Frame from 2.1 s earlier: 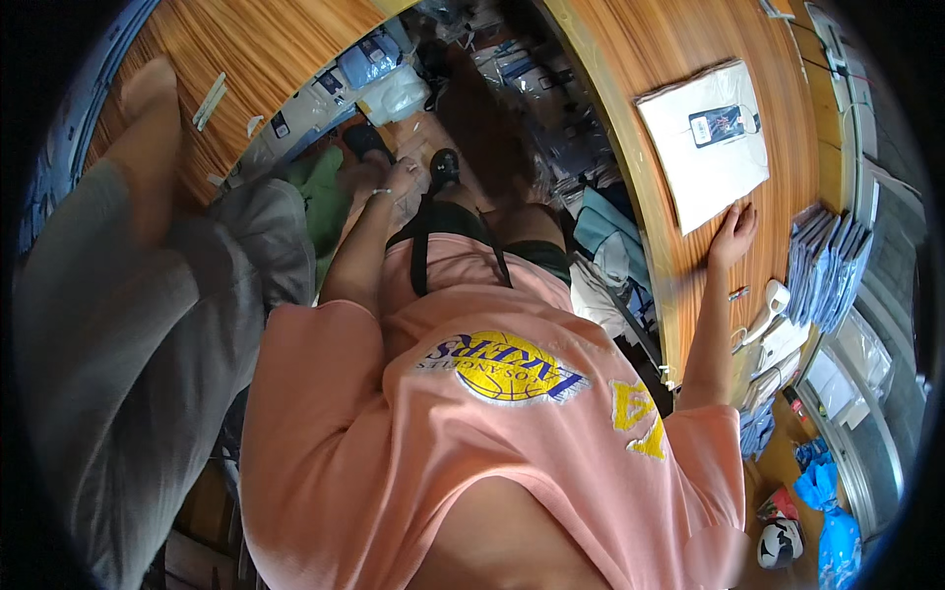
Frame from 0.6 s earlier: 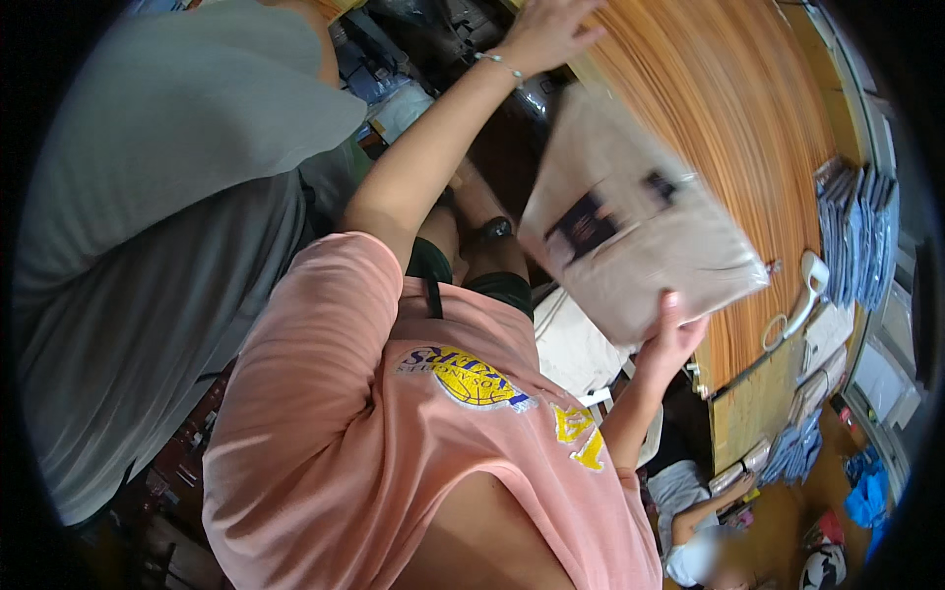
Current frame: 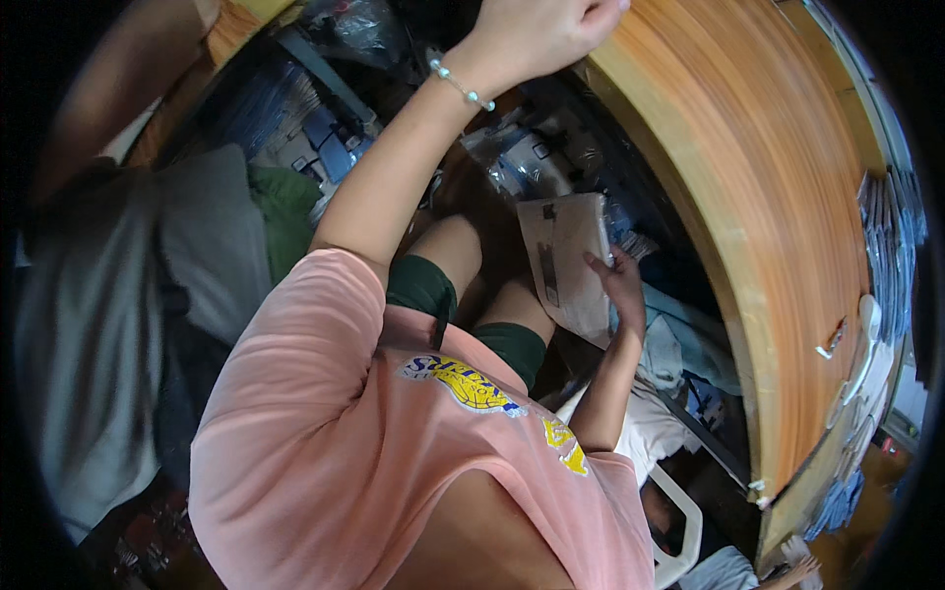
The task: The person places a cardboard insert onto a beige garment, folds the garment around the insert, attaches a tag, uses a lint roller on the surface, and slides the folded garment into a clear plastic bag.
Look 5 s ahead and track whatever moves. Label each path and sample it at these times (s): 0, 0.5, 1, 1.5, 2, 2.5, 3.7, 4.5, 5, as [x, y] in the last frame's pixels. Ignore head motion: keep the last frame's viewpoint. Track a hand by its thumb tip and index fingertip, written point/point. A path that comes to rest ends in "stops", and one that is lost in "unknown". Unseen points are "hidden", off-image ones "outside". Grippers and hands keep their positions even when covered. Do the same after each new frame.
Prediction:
beige shirt packed in clear plastic: [567, 265] [622, 296] [633, 314] [630, 313] [635, 304] [556, 299] [517, 280] [514, 268] [486, 249]
bundle of beige shirts tied with a black strap: [526, 162] [526, 162] [564, 160] [548, 158] [492, 252] [479, 246] [472, 235] [463, 237] [479, 258]
right hand: [587, 261]/[593, 249] [642, 316]/[669, 315] [649, 343]/[678, 352] [648, 339]/[676, 345] [662, 346]/[678, 345] [598, 328]/[600, 322] [497, 320]/[481, 287] [573, 296]/[577, 295] [530, 296]/[537, 293]

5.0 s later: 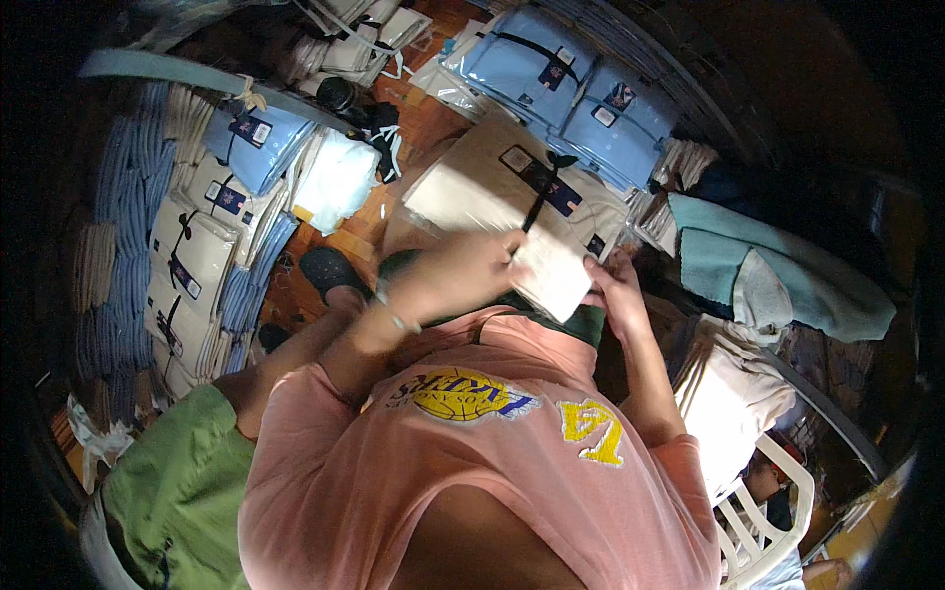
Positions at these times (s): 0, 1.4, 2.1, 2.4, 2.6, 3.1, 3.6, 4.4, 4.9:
beige shirt packed in clear plastic: [514, 206] [571, 47] [571, 47] hidden hidden hidden hidden hidden hidden
bundle of beige shirts tied with a black strap: [505, 226] [563, 53] [563, 53] hidden hidden hidden hidden hidden hidden
left hand: [519, 251]/[511, 226] [459, 178]/[450, 138] [812, 451]/[736, 437] unknown
right hand: [592, 256]/[596, 246] [511, 100]/[504, 99] [410, 218]/[411, 193] [398, 474]/[363, 417] [555, 561]/[544, 511] [654, 486]/[652, 479] unknown

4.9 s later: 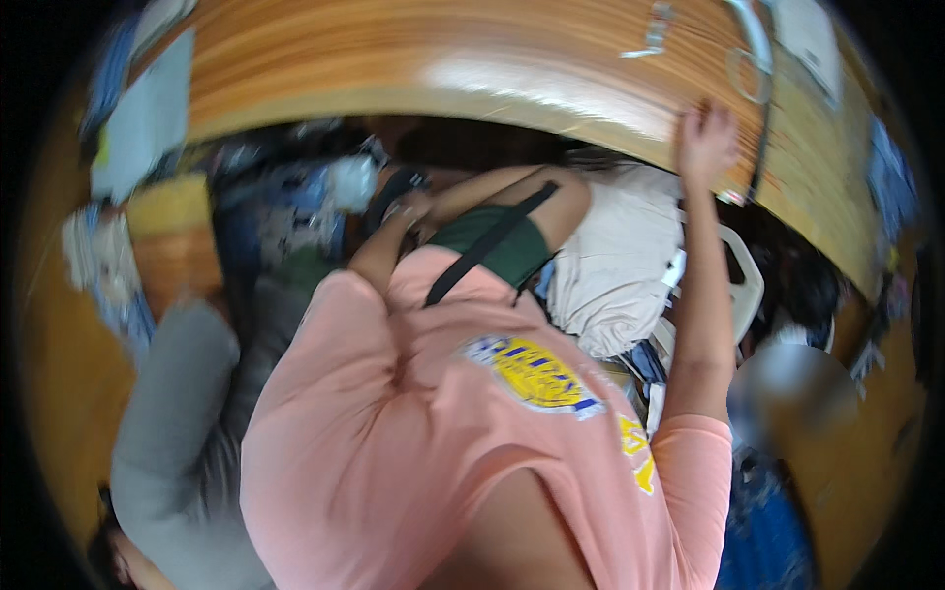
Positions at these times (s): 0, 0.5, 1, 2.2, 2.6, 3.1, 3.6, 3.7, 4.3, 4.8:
left hand: [431, 199]/[429, 202] [434, 195]/[432, 198] [447, 195]/[446, 198] [441, 216]/[441, 221] [449, 213]/[449, 219] [449, 210]/[450, 217] [453, 214]/[453, 222] [452, 215]/[453, 223] [449, 208]/[449, 217] [465, 150]/[466, 156]

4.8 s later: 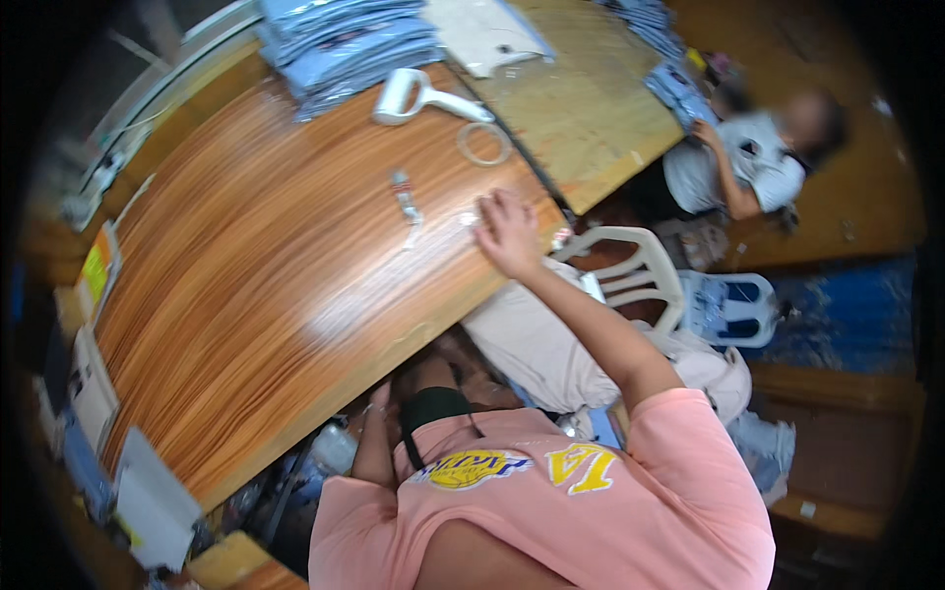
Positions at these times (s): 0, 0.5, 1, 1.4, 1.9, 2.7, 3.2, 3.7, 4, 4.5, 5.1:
loose beige garment with a tag: [539, 342] [539, 342] [539, 342] [539, 342] [539, 342] [539, 342] [539, 342] [539, 342] [539, 342] [542, 335] [606, 338]
left hand: [383, 371]/[388, 373] [463, 397]/[460, 395] [506, 357]/[507, 352] [522, 380]/[525, 376] [512, 375]/[508, 372] [483, 363]/[483, 361] [497, 380]/[504, 360] [433, 370]/[431, 362] [391, 388]/[382, 406] [522, 279]/[525, 263] [589, 252]/[591, 247]
right hand: [481, 230]/[489, 200] [420, 244]/[422, 203] [510, 369]/[508, 362] [522, 389]/[523, 386] [521, 383]/[520, 380] [489, 373]/[488, 365] [512, 369]/[513, 371] [519, 479]/[518, 486] [509, 464]/[499, 469] [591, 353]/[600, 352] [679, 395]/[679, 384]

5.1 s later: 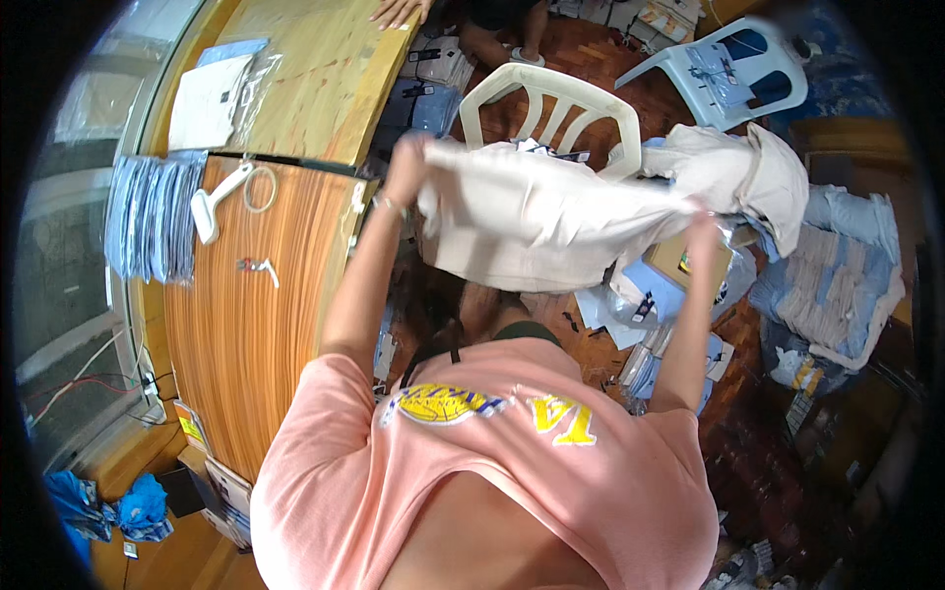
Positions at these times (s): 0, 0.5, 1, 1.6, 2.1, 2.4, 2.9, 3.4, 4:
loose beige garment with a tag: [546, 209] [520, 338] [370, 335] [327, 441] [163, 470] [178, 467] [225, 421] [247, 400] [252, 417]
left hand: [431, 156]/[432, 148] [433, 317]/[432, 311] [273, 274]/[278, 270] [280, 473]/[274, 465] [99, 485]/[97, 481] [157, 466]/[152, 462] [285, 459]/[274, 469] [302, 469]/[306, 481] [282, 476]/[269, 480]
right hand: [698, 225]/[692, 210] [599, 339]/[595, 330] [527, 370]/[515, 358] [523, 308]/[517, 282] unknown

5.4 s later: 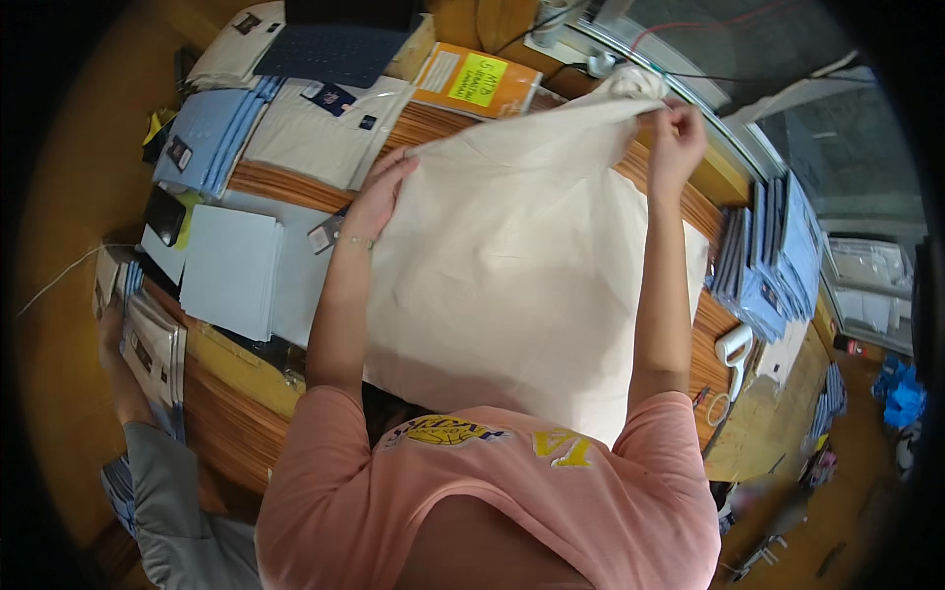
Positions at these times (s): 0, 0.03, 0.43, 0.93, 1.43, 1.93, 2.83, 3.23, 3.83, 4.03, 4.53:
loose beige garment with a tag: [514, 273] [517, 269] [522, 277] [530, 281] [529, 290] stops
cardboard insert sheet: [230, 270] [230, 270] [230, 270] [230, 270] [230, 270] [230, 270] [442, 279] [523, 301] [484, 291] stops
small red thread snips: [700, 397] [700, 397] [700, 397] [700, 397] [700, 397] [700, 397] [700, 397] [700, 397] [700, 397] [700, 397] [641, 330]
left hand: [415, 156]/[424, 152] [420, 151]/[427, 150] [414, 134]/[404, 145] [415, 125]/[406, 127] [441, 201]/[443, 168] [413, 306]/[407, 271] [335, 316]/[350, 298] [383, 267]/[377, 241] [374, 215]/[371, 208] [368, 211]/[367, 207] [374, 214]/[375, 214]
right hand: [615, 106]/[616, 97] [622, 110]/[625, 100] [674, 244]/[684, 233] [683, 278]/[696, 264] [665, 340]/[689, 323] [630, 418]/[658, 404] [536, 314]/[545, 278] [582, 331]/[590, 315] [658, 359]/[675, 349] [699, 394]/[707, 400] [646, 323]/[658, 310]

